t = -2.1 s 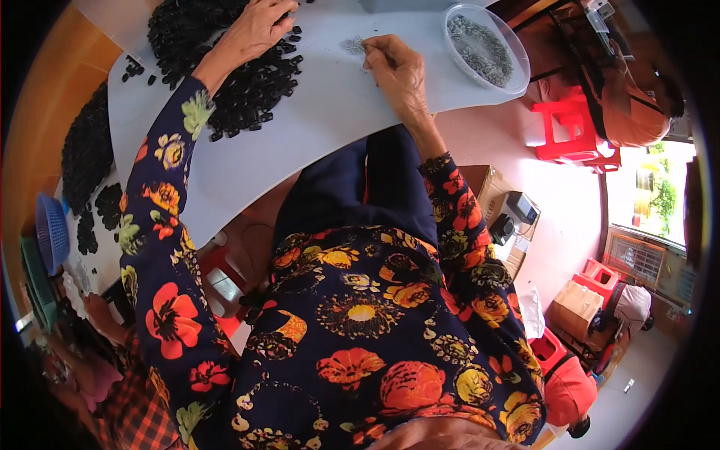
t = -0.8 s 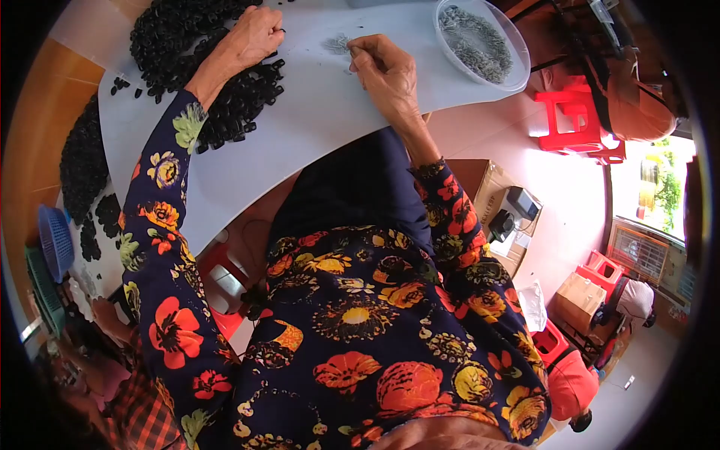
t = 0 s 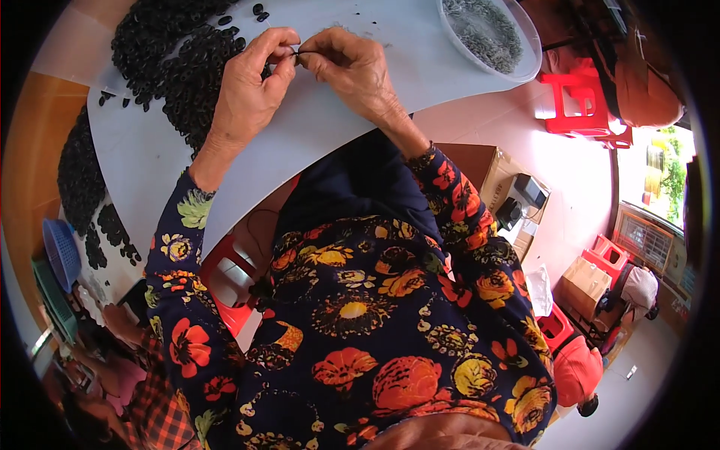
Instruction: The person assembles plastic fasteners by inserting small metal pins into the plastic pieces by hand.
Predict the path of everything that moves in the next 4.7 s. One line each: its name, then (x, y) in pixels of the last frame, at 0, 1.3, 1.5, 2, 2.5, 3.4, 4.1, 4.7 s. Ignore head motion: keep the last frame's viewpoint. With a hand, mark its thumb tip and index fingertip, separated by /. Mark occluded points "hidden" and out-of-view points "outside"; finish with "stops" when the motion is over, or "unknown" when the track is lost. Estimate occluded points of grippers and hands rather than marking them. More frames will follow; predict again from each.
black plastic fastener piece: (295, 54) (298, 62) (309, 72) (312, 71) (312, 71) (316, 64) stops
left hand: (290, 55)/(297, 39) (295, 69)/(307, 65) (302, 73)/(312, 73) (305, 73)/(313, 75) (308, 71)/(317, 75) (309, 64)/(319, 67) stops
right hand: (308, 59)/(306, 49) (309, 64)/(311, 63) (323, 46)/(324, 44) (346, 11)/(352, 12) (341, 21)/(346, 17) (332, 53)/(330, 44) (326, 56)/(325, 47) (325, 51)/(324, 44)

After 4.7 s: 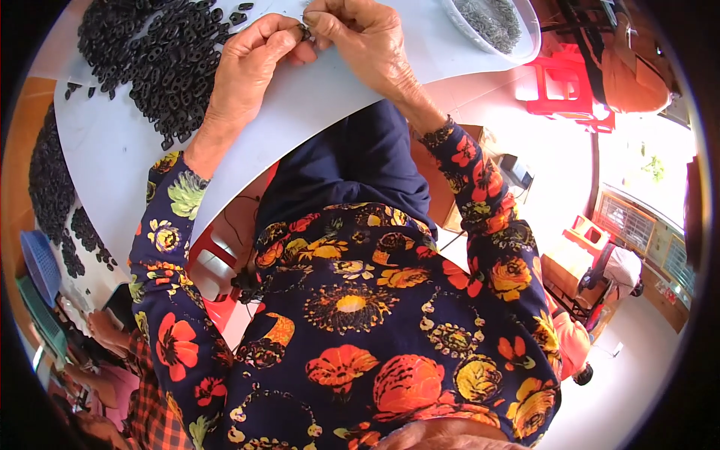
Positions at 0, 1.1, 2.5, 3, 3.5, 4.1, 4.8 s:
black plastic fastener piece: hidden hidden hidden hidden hidden outside (310, 18)
small metal pin: hidden hidden (307, 24) (297, 24) (295, 27) (300, 20) (330, 2)
left hand: (292, 35)/(307, 36) (290, 34)/(305, 31) outside outside outside outside (297, 20)/(310, 27)
right hand: (312, 22)/(311, 15) (304, 17)/(303, 18) (312, 30)/(313, 26) (300, 35)/(301, 29) (299, 38)/(300, 33) (304, 29)/(305, 26) (332, 5)/(325, 6)

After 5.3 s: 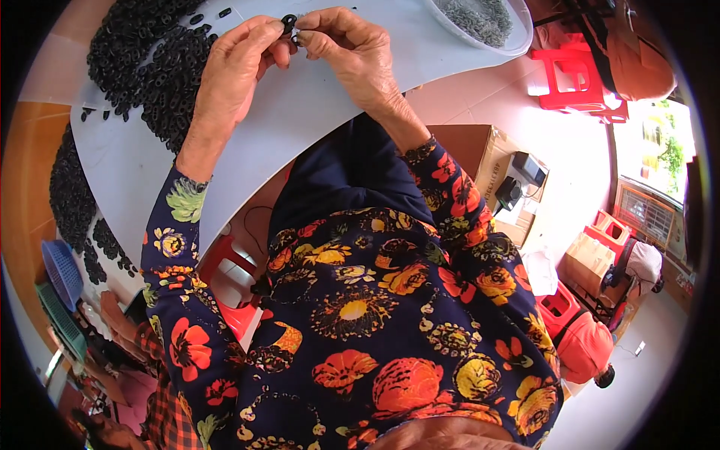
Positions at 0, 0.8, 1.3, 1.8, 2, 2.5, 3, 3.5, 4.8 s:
black plastic fastener piece: (288, 24) (301, 26) (294, 40) (293, 42) (294, 43) (293, 41) (294, 37) (303, 38) (296, 78)
left hand: (275, 26)/(288, 38) (291, 26)/(299, 39) (283, 32)/(290, 40) (281, 35)/(289, 46) (281, 35)/(290, 49) (280, 34)/(291, 50) (288, 34)/(287, 51) (291, 30)/(290, 49) (284, 29)/(294, 31)
right hand: (305, 35)/(301, 26) (307, 32)/(303, 17) (290, 57)/(299, 30) (289, 60)/(298, 34) (290, 60)/(299, 34) (291, 54)/(298, 35) (297, 42)/(291, 32) (305, 31)/(295, 30) (304, 23)/(297, 24)

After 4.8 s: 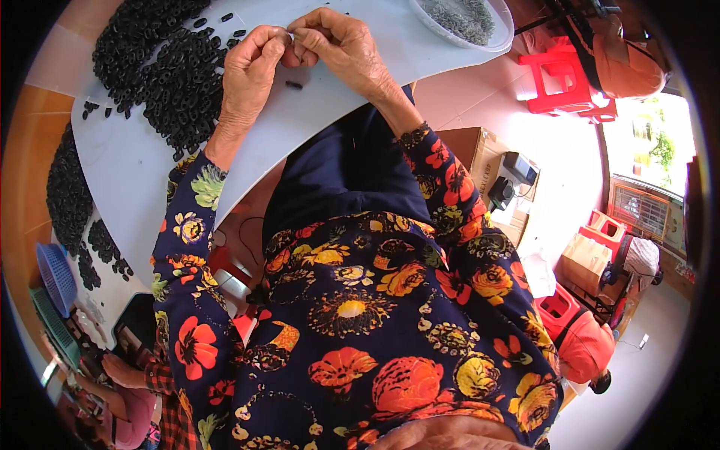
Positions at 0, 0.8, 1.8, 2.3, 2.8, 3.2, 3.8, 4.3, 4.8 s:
black plastic fastener piece: (294, 84) (281, 121) hidden hidden hidden hidden hidden hidden hidden
black plastic fastener piece: hidden hidden hidden (254, 38) (262, 23) (304, 43) stops
left hand: (283, 37)/(292, 39) (280, 32)/(290, 46) (313, 58)/(321, 58) (329, 67)/(330, 71) (322, 54)/(326, 62) (296, 38)/(303, 44) (295, 44)/(308, 44) (297, 43)/(306, 41) (305, 51)/(312, 49)
right hand: (302, 32)/(295, 32) (290, 126)/(286, 113) (281, 17)/(277, 10) (262, 31)/(253, 27) (265, 16)/(261, 13) (313, 36)/(306, 27) (313, 40)/(307, 35) (320, 45)/(316, 41) (320, 44)/(317, 40)

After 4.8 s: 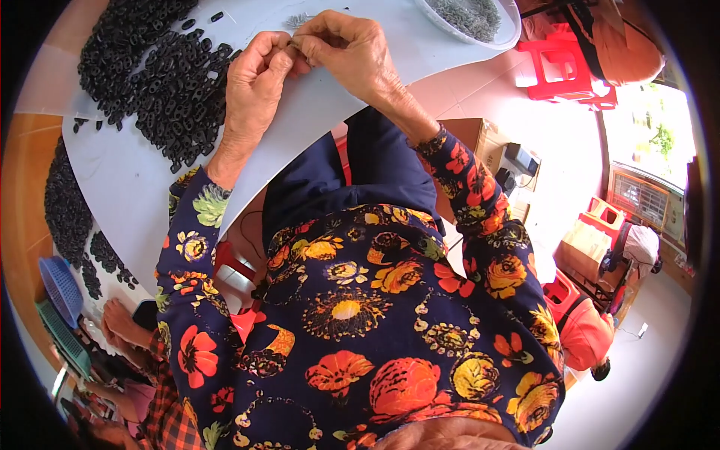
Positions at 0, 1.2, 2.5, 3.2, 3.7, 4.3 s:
right hand: (306, 40)/(302, 36) (309, 1)/(316, 1) (304, 42)/(288, 27) (291, 40)/(298, 37) stops

